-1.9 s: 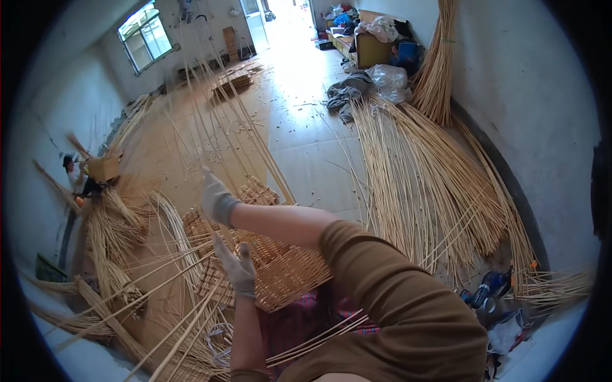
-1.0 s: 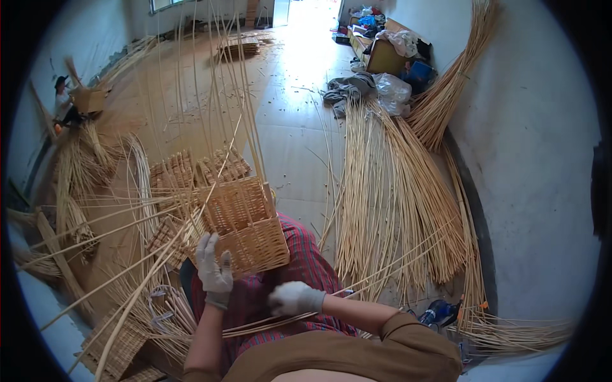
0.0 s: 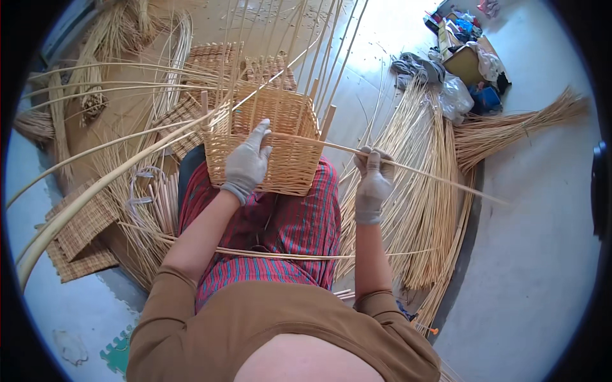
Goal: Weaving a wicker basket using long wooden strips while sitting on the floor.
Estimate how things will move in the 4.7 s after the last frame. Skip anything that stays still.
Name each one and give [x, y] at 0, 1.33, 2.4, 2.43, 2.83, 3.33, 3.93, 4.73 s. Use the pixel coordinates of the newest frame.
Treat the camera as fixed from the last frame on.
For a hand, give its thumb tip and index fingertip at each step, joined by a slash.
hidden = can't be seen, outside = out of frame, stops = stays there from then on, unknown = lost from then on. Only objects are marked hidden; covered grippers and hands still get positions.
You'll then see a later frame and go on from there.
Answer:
long wicker strip: [382, 161] [360, 145] [247, 152] [245, 150] [260, 89] [260, 84] hidden hidden
long wicker strip: [311, 257] [311, 257] [311, 257] [311, 257] [311, 257] [311, 257] [289, 259] [386, 176]
left hand: [270, 145]/[268, 121] [306, 144]/[299, 144] [287, 130]/[287, 116] [277, 127]/[279, 117] [310, 92]/[302, 87] [272, 75]/[258, 68] [272, 174]/[275, 153] [245, 153]/[243, 131]
right hand: [376, 154]/[377, 151] [371, 140]/[367, 135] [340, 111]/[336, 101] [326, 118]/[324, 108] [297, 129]/[314, 124] [315, 119]/[319, 118] [272, 248]/[273, 242] [356, 165]/[361, 161]

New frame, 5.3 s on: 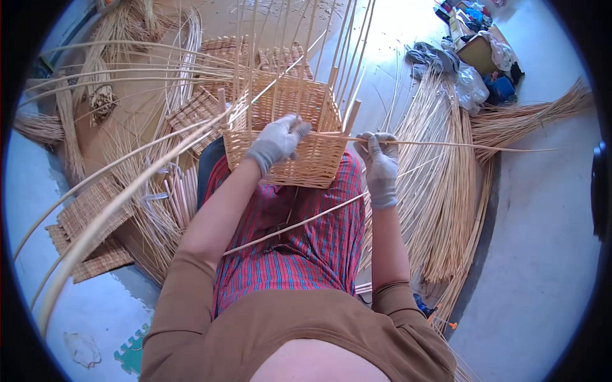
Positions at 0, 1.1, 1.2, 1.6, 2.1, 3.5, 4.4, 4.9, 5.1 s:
long wicker strip: [406, 143] [387, 153] [417, 143] stops
long wicker strip: [330, 211] [330, 211] [337, 214] [361, 144] [380, 157] [300, 53] [399, 144] [385, 121] [401, 126]
left hand: [304, 128]/[298, 126] [319, 116]/[307, 125] [301, 128]/[294, 121] [227, 177]/[238, 166] [250, 150]/[244, 125] [290, 120]/[284, 141] [314, 118]/[313, 110] [329, 127]/[327, 129] [332, 132]/[327, 102]
right hand: [373, 139]/[377, 138] [370, 145]/[361, 144] [320, 193]/[317, 185] [341, 177]/[341, 166] [367, 157]/[374, 152] [303, 35]/[317, 18] [384, 133]/[394, 131] [370, 111]/[381, 110] [389, 121]/[396, 113]

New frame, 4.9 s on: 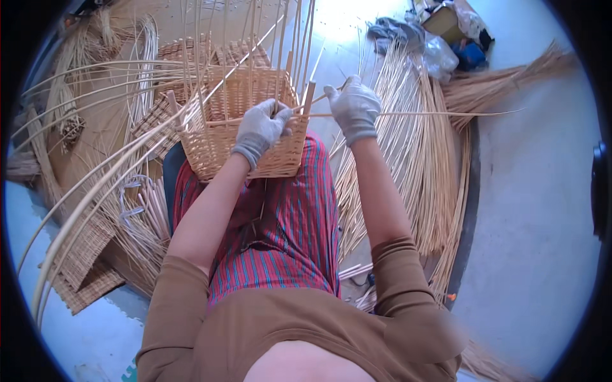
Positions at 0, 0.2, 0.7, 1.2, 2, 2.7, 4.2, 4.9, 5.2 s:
partly woven wicker basket: [245, 124] [248, 127] [240, 126] [226, 128] [247, 121] [242, 117] [255, 125] stops
long wicker strip: [337, 90] [353, 93] [345, 106] [188, 100] hidden hidden hidden hidden hidden
long wicker strip: hidden hidden hidden hidden hidden hidden [391, 183] [354, 178] [317, 174]
long wicker strip: hidden hidden hidden hidden hidden hidden [396, 179] [336, 164] [302, 167]
left hand: [289, 110]/[288, 112] [291, 114]/[282, 84] [304, 122]/[303, 80] [284, 105]/[278, 84] [328, 50]/[326, 22] [211, 123]/[212, 97] [321, 203]/[325, 190] [200, 199]/[207, 195] [198, 206]/[200, 191]
right hand: [331, 87]/[342, 84] [352, 95]/[359, 86] [343, 108]/[354, 109] [258, 130]/[239, 126] [293, 86]/[295, 84] [335, 202]/[344, 199] [357, 220]/[356, 216] [334, 175]/[330, 166] [308, 172]/[305, 165]

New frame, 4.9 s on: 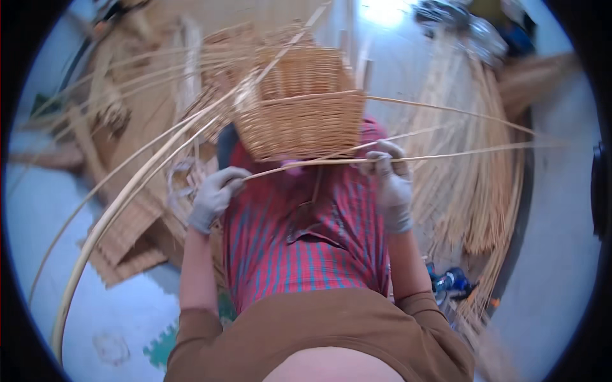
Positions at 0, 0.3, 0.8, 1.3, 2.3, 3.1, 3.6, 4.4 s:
long wicker strip: [402, 159] [363, 155] [378, 113] [371, 122] [378, 92] [273, 41] [373, 81] [336, 39]
long wicker strip: [382, 141] [338, 144] [310, 127] [347, 134] stops
left hand: [240, 182]/[247, 178] [237, 190]/[240, 175] [225, 121]/[214, 108] [225, 118]/[218, 111] [244, 114]/[242, 105] [267, 93]/[269, 103] [276, 83]/[265, 103] [311, 91]/[307, 103]
right hand: [381, 156]/[377, 146] [354, 153]/[351, 146] [345, 113]/[351, 111] [319, 115]/[326, 117] [308, 100]/[318, 104] [247, 47]/[256, 1] [344, 82]/[333, 80] [331, 54]/[334, 27]

